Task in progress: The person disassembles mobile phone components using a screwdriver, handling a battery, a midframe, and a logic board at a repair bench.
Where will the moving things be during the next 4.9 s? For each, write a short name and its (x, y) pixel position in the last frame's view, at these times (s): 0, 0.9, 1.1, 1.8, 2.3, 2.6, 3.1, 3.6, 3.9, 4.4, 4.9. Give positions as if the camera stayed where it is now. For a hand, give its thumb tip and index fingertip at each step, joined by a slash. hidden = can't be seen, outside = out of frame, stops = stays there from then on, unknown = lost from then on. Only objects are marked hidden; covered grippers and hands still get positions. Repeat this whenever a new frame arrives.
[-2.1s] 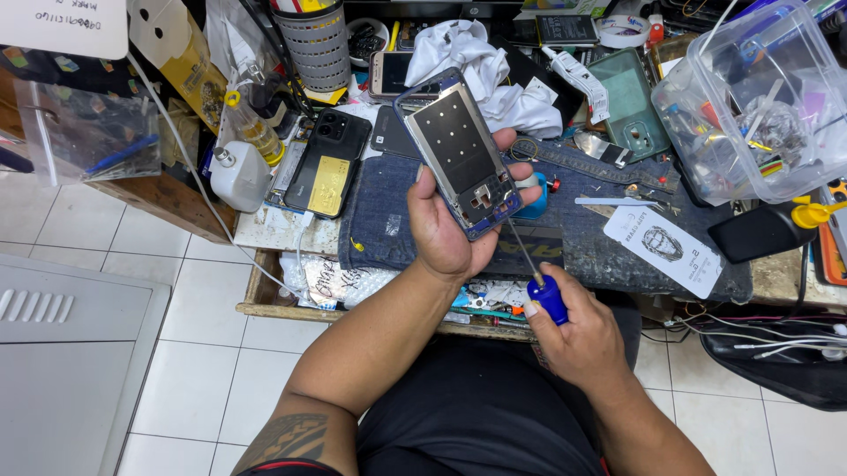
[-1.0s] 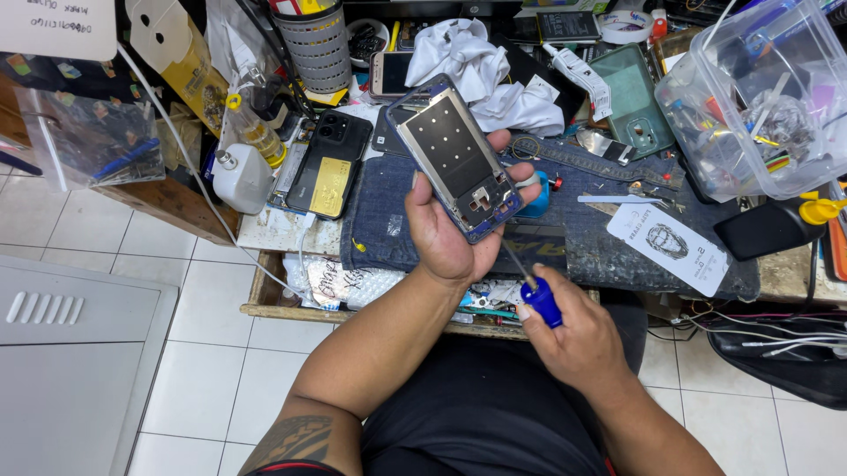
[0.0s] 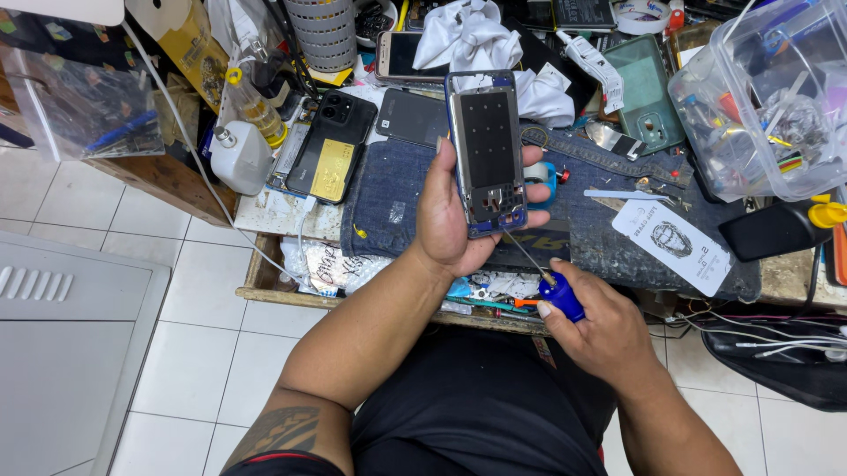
blue phone midframe: (486, 151) (481, 162) (479, 163) (452, 157) (452, 164) (454, 163) (451, 162) (423, 154) stops
blue electric screwdriver: (560, 295) (554, 295) (552, 294) (534, 291) (533, 290) (527, 291) (520, 293) (517, 293) (517, 297) (516, 302) (515, 304)
left hand: (439, 143)/(518, 136) (433, 151)/(510, 142) (430, 151)/(508, 143) (401, 157)/(485, 133) (404, 161)/(480, 141) (404, 163)/(480, 142) (398, 165)/(476, 139) (369, 167)/(446, 128) (366, 166)/(444, 127) (368, 177)/(445, 129) (366, 181)/(445, 128)
right hand: (542, 307)/(557, 262) (534, 305)/(553, 259) (533, 307)/(551, 259) (515, 303)/(533, 255) (514, 303)/(531, 255) (512, 304)/(528, 255) (504, 304)/(519, 255) (498, 305)/(513, 256) (497, 311)/(512, 261) stops

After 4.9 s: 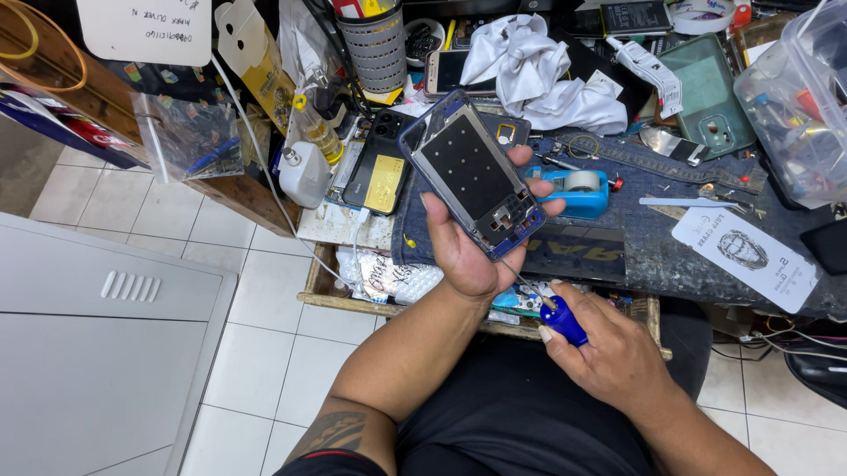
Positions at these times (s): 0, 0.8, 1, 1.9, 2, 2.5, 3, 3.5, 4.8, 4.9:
blue phone midframe: (472, 173) (474, 176) (476, 178) (471, 177) (471, 179) (494, 190) (469, 183) (505, 296) (566, 291) (564, 289)
blue electric screwdriver: (562, 320) (559, 321) (558, 321) (565, 321) (555, 325) (558, 324) (600, 331) (658, 344) (623, 320) (631, 316)
left hand: (418, 199)/(492, 148) (421, 197)/(498, 148) (421, 200)/(499, 148) (405, 207)/(496, 142) (408, 208)/(498, 141) (429, 211)/(519, 155) (450, 196)/(491, 167) (474, 318)/(479, 310) (519, 299)/(537, 272) (513, 299)/(531, 268)
right hand: (544, 333)/(558, 282) (540, 335)/(554, 283) (540, 336)/(554, 284) (547, 332)/(557, 286) (539, 335)/(550, 288) (542, 337)/(553, 291) (586, 343)/(591, 302) (638, 342)/(648, 305) (605, 330)/(628, 297) (613, 322)/(637, 292)

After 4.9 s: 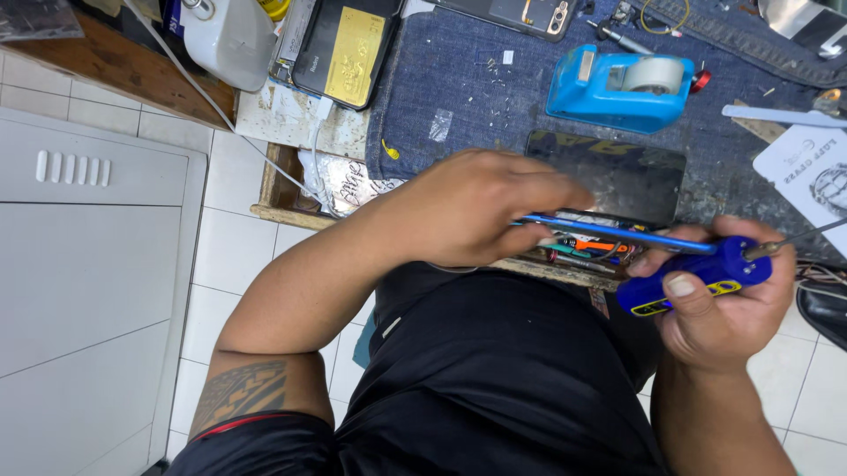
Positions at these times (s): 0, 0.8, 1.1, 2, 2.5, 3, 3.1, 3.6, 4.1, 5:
blue phone midframe: (615, 233) (575, 291) (581, 278) (528, 202) (524, 189) outside outside outside outside (544, 83)
blue electric screwdriver: (696, 275) (670, 303) (650, 288) (743, 258) (737, 255) (787, 41) outside outside outside (807, 207)
black phone screen panel: (606, 176) (606, 176) (606, 176) (606, 176) (634, 178) outside outside outside outside outside
left hand: (543, 242)/(579, 204) (534, 284)/(570, 261) (534, 305)/(578, 268) (510, 185)/(538, 180) (506, 171)/(536, 160) outside outside outside outside (542, 115)/(527, 99)
right hand: (669, 279)/(715, 242) (698, 270)/(676, 236) (678, 255)/(655, 221) (745, 216)/(749, 191) (756, 211)/(751, 185) outside outside outside outside (815, 162)/(813, 137)

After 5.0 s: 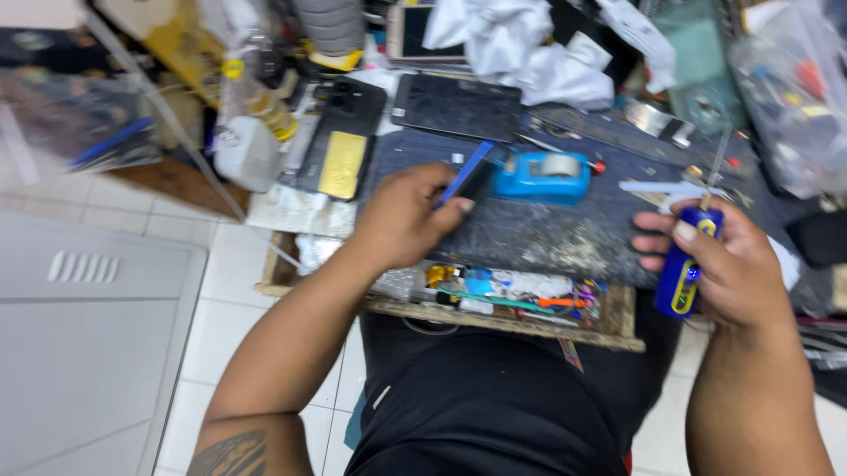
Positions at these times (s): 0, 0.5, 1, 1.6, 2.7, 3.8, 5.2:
blue phone midframe: (463, 182) (459, 200) (449, 216) (452, 253) (452, 242) (457, 246) (471, 277)
blue electric screwdriver: (687, 260) (678, 260) (677, 267) (689, 268) (686, 269) (694, 272) (600, 339)
left hand: (465, 204)/(453, 194) (466, 200)/(453, 204) (458, 205)/(454, 206) (422, 268)/(432, 253) (444, 283)/(434, 238) (433, 279)/(429, 245) (468, 260)/(489, 213)
right hand: (681, 226)/(677, 208) (676, 230)/(674, 217) (670, 234)/(669, 226) (686, 241)/(683, 233) (687, 243)/(684, 236) (695, 246)/(689, 238) (584, 350)/(590, 315)

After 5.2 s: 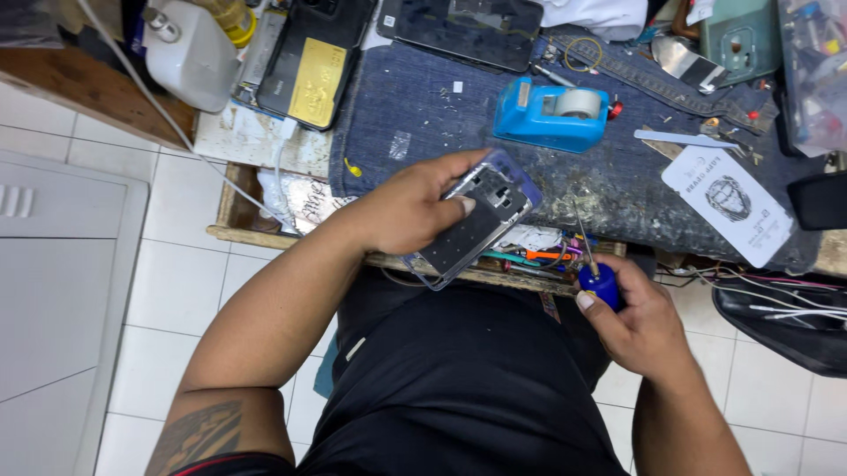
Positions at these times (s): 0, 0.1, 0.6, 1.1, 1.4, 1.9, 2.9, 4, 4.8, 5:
blue phone midframe: (470, 219) (486, 215) (512, 194) (517, 198) (517, 197) (507, 199) (506, 204) (502, 209) (469, 203) (462, 191)
blue electric screwdriver: (598, 286) (600, 288) (592, 284) (591, 284) (589, 287) (577, 290) (573, 285) (569, 283) (578, 278) (561, 273)
left hand: (468, 200)/(493, 147) (481, 200)/(512, 141) (506, 248)/(526, 156) (509, 243)/(527, 157) (510, 245)/(526, 159) (506, 249)/(520, 161) (504, 247)/(515, 163) (502, 251)/(514, 162) (461, 203)/(483, 165) (453, 187)/(469, 153)
right hand: (581, 296)/(589, 261) (584, 299)/(597, 261) (578, 291)/(596, 250) (575, 290)/(593, 251) (573, 288)/(591, 251) (563, 295)/(580, 255) (556, 291)/(572, 248) (550, 291)/(564, 249) (554, 284)/(580, 239) (544, 282)/(568, 240)

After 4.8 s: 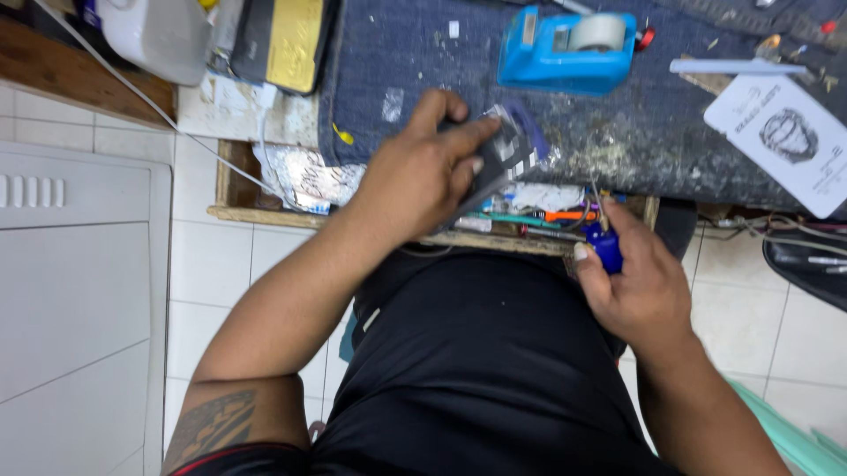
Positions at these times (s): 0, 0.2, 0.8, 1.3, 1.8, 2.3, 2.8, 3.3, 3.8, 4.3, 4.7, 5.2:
blue phone midframe: (479, 165) (471, 152) (468, 149) (457, 136) (452, 141) (469, 151) (468, 143) (468, 138) (469, 138) (467, 140) stops
blue electric screwdriver: (603, 245) (585, 239) (567, 222) (567, 219) (565, 221) (564, 230) (559, 231) (545, 236) (545, 240) (556, 235) (539, 242) (522, 251)
left hand: (470, 166)/(493, 120) (461, 148)/(478, 107) (457, 143)/(477, 106) (443, 138)/(466, 111) (399, 191)/(459, 129) (435, 202)/(465, 131) (422, 187)/(463, 117) (436, 181)/(469, 113) (440, 172)/(470, 110) (432, 178)/(464, 111) (426, 177)/(458, 114) (425, 179)/(458, 112)
right hand: (576, 252)/(608, 202) (565, 250)/(593, 203) (549, 233)/(568, 192) (550, 229)/(568, 191) (547, 233)/(567, 192) (545, 238)/(566, 198) (539, 237)/(560, 198) (523, 243)/(543, 203) (521, 247)/(541, 210) (531, 242)/(554, 209) (516, 251)/(537, 213) (500, 262)/(522, 217)

